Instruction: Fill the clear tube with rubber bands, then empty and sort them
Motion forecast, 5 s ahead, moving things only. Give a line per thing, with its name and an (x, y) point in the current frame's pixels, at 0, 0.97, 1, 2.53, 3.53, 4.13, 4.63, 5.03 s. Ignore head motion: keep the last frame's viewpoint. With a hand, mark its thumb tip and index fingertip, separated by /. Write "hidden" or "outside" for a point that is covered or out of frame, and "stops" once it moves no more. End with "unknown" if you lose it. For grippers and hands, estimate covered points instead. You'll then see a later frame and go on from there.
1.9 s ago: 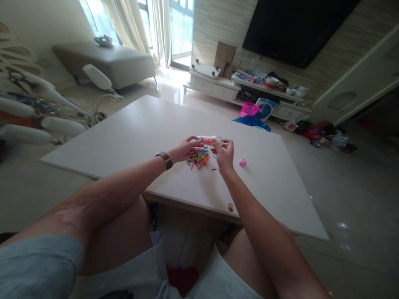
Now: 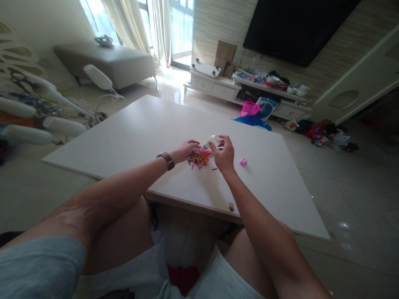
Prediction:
clear plastic tube: (213, 143) (216, 141) (216, 141) hidden (266, 158) (259, 158) stops
left hand: (202, 147)/(201, 144) (201, 148)/(200, 145) (201, 149)/(200, 145) (198, 163)/(202, 155) (183, 162)/(191, 145) (194, 155)/(198, 151) (194, 150)/(196, 145) (196, 166)/(202, 157)

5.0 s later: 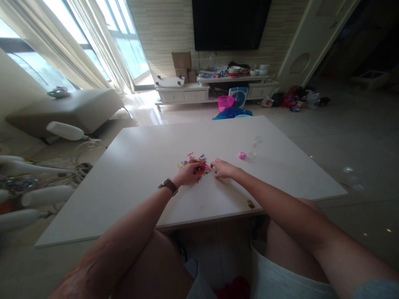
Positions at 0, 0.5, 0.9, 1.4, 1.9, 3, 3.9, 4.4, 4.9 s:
left hand: (200, 178)/(203, 166) (191, 162)/(190, 156) (190, 181)/(195, 166) (190, 163)/(190, 159) (189, 163)/(189, 163) (190, 164)/(189, 162) (194, 163)/(191, 167) stops
right hand: (216, 176)/(210, 169) (211, 173)/(206, 173) (201, 184)/(196, 170) (201, 168)/(199, 166) (206, 166)/(205, 162) (200, 178)/(197, 168) stops

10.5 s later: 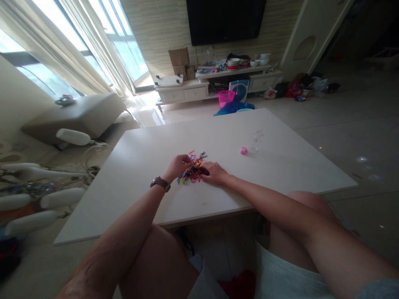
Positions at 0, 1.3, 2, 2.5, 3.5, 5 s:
pile of colorful rubber bands: (194, 169) (194, 169) (196, 169) (196, 169) (176, 171) (174, 170)
left hand: (194, 163)/(191, 165) (195, 163)/(195, 164) (199, 177)/(202, 165) (193, 173)/(196, 168) (210, 175)/(209, 162) (202, 170)/(200, 159)
right hand: (201, 176)/(199, 169) (201, 176)/(199, 169) (202, 172)/(199, 165) (203, 167)/(201, 163) (214, 155)/(213, 155) (216, 152)/(215, 153)

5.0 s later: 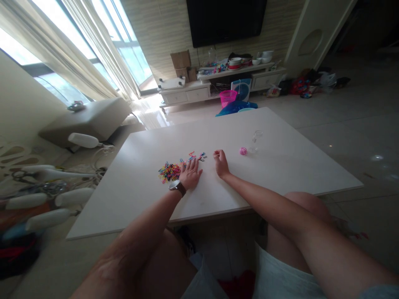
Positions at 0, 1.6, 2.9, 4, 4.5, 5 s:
pile of colorful rubber bands: (175, 171) (174, 174) (164, 173) (157, 173) (159, 175) (156, 173)
left hand: (202, 170)/(200, 160) (164, 161)/(167, 163) (177, 172)/(177, 163) (174, 173)/(176, 164) (189, 178)/(190, 168) (169, 172)/(171, 165)
right hand: (215, 153)/(215, 154) (179, 157)/(177, 157) (203, 153)/(202, 155) stops

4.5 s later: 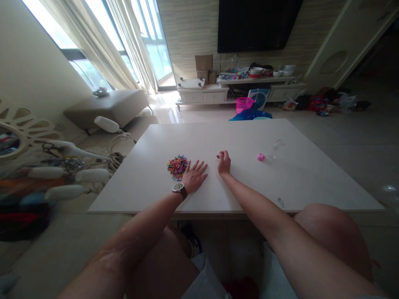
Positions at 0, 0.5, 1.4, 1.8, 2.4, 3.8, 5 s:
pile of colorful rubber bands: (178, 167) (176, 164) (173, 164) (173, 163) (170, 165) (170, 163) (173, 166)
left hand: (206, 174)/(207, 165) (187, 166)/(188, 160) (186, 167)/(189, 160) (186, 165)/(189, 157) (181, 162)/(182, 158) (187, 169)/(188, 160) (176, 165)/(176, 160)

